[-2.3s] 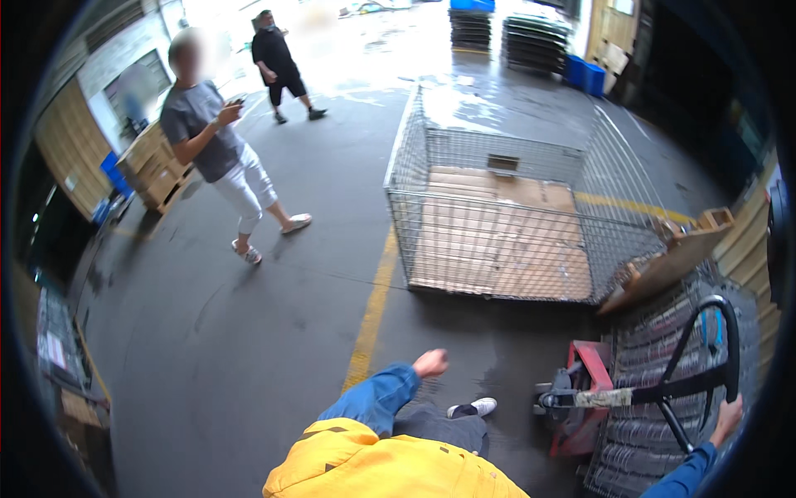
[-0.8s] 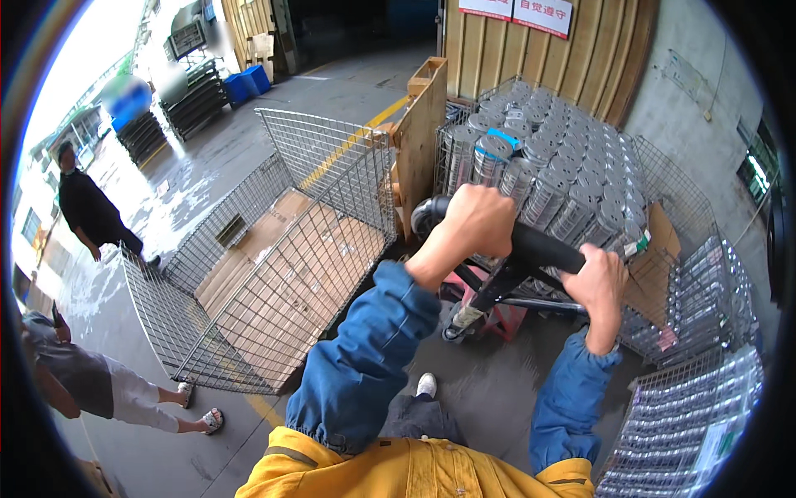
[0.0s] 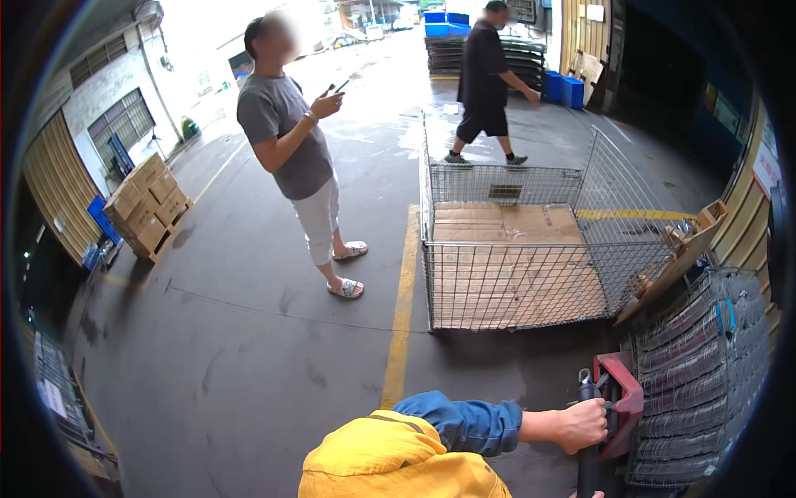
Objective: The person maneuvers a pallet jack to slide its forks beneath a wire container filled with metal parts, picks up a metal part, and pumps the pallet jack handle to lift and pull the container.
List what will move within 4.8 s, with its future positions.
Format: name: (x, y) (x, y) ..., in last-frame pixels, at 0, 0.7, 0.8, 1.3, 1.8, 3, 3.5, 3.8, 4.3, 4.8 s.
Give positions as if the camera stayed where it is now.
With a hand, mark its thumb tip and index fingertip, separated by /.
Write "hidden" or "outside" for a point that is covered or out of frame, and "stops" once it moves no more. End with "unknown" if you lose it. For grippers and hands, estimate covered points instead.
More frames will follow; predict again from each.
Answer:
red pallet jack with black handle: (603, 401) (601, 406) (600, 404) (601, 404) (603, 403) (606, 406) (621, 422) (623, 430) (612, 439) (615, 430)
left hand: (574, 444)/(587, 433) (580, 440)/(591, 430) (580, 439)/(591, 429) (580, 438)/(590, 430) (580, 438)/(591, 430) (578, 437)/(590, 430) (576, 427)/(587, 410) (578, 425)/(587, 408) (546, 425)/(555, 412) (461, 443)/(469, 435)
right hand: (594, 488)/(591, 495) (595, 484)/(595, 492) (595, 484)/(595, 492) (597, 483)/(595, 493) (597, 482)/(595, 492) (577, 494)/(589, 495) (574, 493)/(591, 493) (575, 491)/(592, 489) (549, 497)/(559, 495) outside

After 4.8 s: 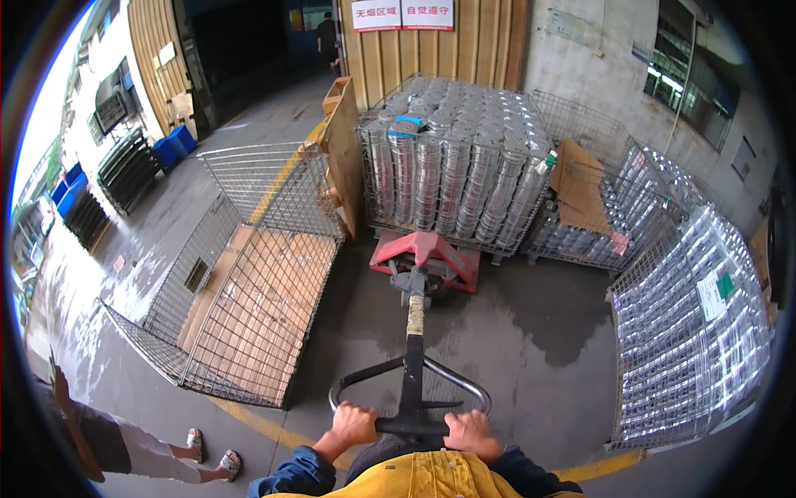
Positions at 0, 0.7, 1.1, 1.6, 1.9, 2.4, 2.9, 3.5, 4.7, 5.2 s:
red pallet jack with black handle: (419, 280) (418, 293) (420, 284) (407, 291) (401, 299) (410, 285) stops
left hand: (374, 428)/(367, 419) (379, 393)/(370, 383) (374, 425)/(365, 415) (381, 318)/(375, 300) (375, 400)/(368, 391) (374, 461)/(371, 456) (389, 306)/(384, 287) (368, 447)/(366, 438) (380, 325)/(373, 307) (368, 442)/(365, 433)
right hand: (446, 432)/(452, 423) (452, 398)/(459, 393) (446, 436)/(450, 425) (468, 335)/(462, 315) (459, 409)/(460, 400) (434, 464)/(435, 458) (470, 320)/(467, 305) (432, 450)/(435, 445) (464, 343)/(458, 317) (430, 449)/(432, 442)

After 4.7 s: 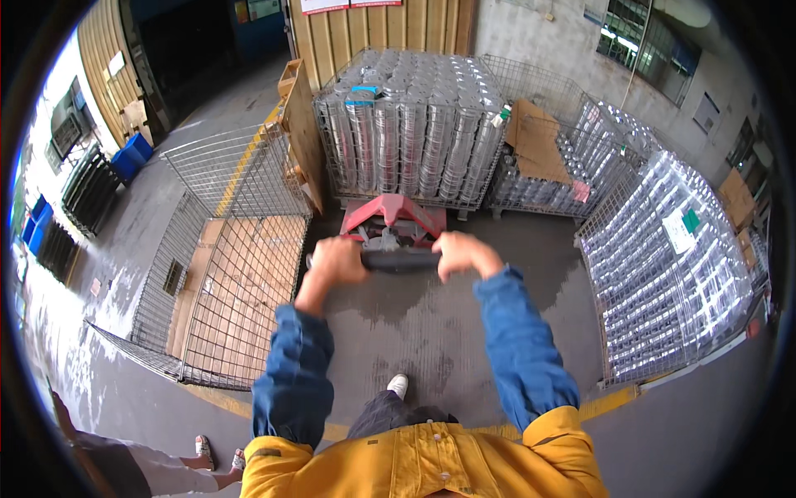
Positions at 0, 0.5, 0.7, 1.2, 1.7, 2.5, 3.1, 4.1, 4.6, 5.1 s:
red pallet jack with black handle: (391, 234) (388, 239) (389, 241) (384, 245) (356, 251) (354, 251) (354, 251) (355, 259) (366, 254) (368, 256)
left hand: (365, 274)/(355, 259) (372, 399)/(367, 391) (365, 352)/(359, 345) (369, 371)/(360, 363) (380, 297)/(373, 292) (384, 259)/(374, 245) (384, 258)/(375, 246) (375, 266)/(368, 256) stops
right hand: (447, 280)/(437, 258) (433, 395)/(432, 388) (442, 349)/(438, 339) (440, 368)/(439, 357) (460, 294)/(453, 271) (471, 243)/(462, 221) (473, 244)/(463, 224) (461, 264)/(457, 251) (457, 263)/(457, 248) (454, 262)/(456, 246)

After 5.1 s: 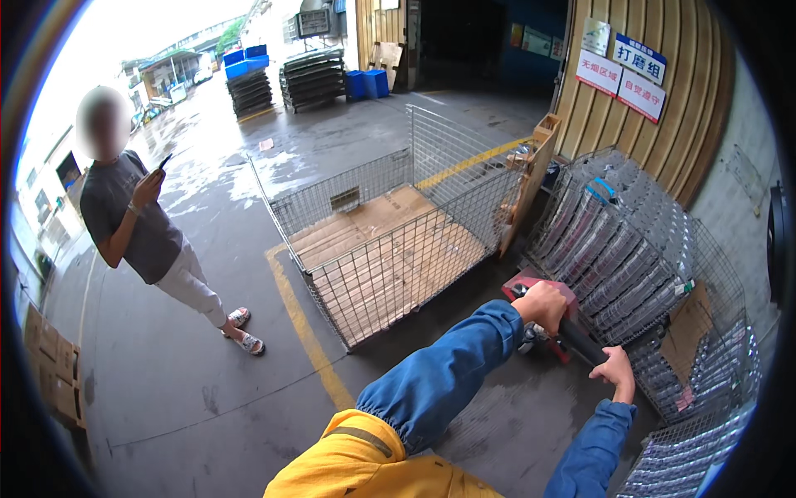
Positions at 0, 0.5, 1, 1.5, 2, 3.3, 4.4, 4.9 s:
red pallet jack with black handle: (545, 321) (539, 320) (538, 320) (538, 321) (546, 319) (555, 317) (560, 325) (564, 318)
left hand: (549, 333)/(548, 318) (550, 330)/(551, 317) (548, 332)/(552, 318) (548, 333)/(553, 318) (548, 330)/(549, 315) (271, 254)/(595, 18) (623, 328)/(660, 211) (541, 348)/(523, 326)

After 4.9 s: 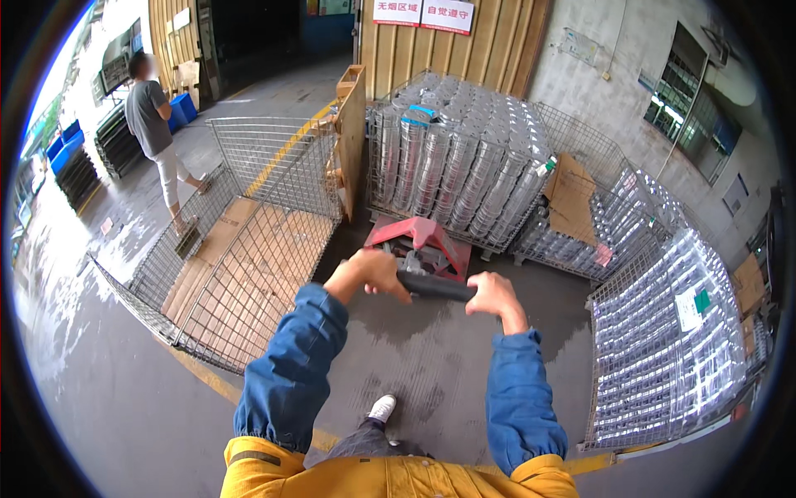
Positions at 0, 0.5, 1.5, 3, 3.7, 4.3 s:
red pallet jack with black handle: (417, 261) (415, 260) (424, 256) (416, 267) (410, 268) (400, 308)
wire container full of stacked metal parts: (458, 159) (458, 159) (458, 159) (458, 159) (458, 159) (443, 204)
left hand: (406, 303)/(379, 290) (362, 433)/(359, 416) (390, 337)/(375, 320) (396, 325)/(386, 306) (367, 431)/(363, 424) (356, 394)/(353, 384)
right hand: (470, 311)/(469, 288) (404, 446)/(413, 431) (461, 345)/(459, 334) (468, 333)/(466, 313) (420, 438)/(424, 431) (417, 404)/(418, 394)

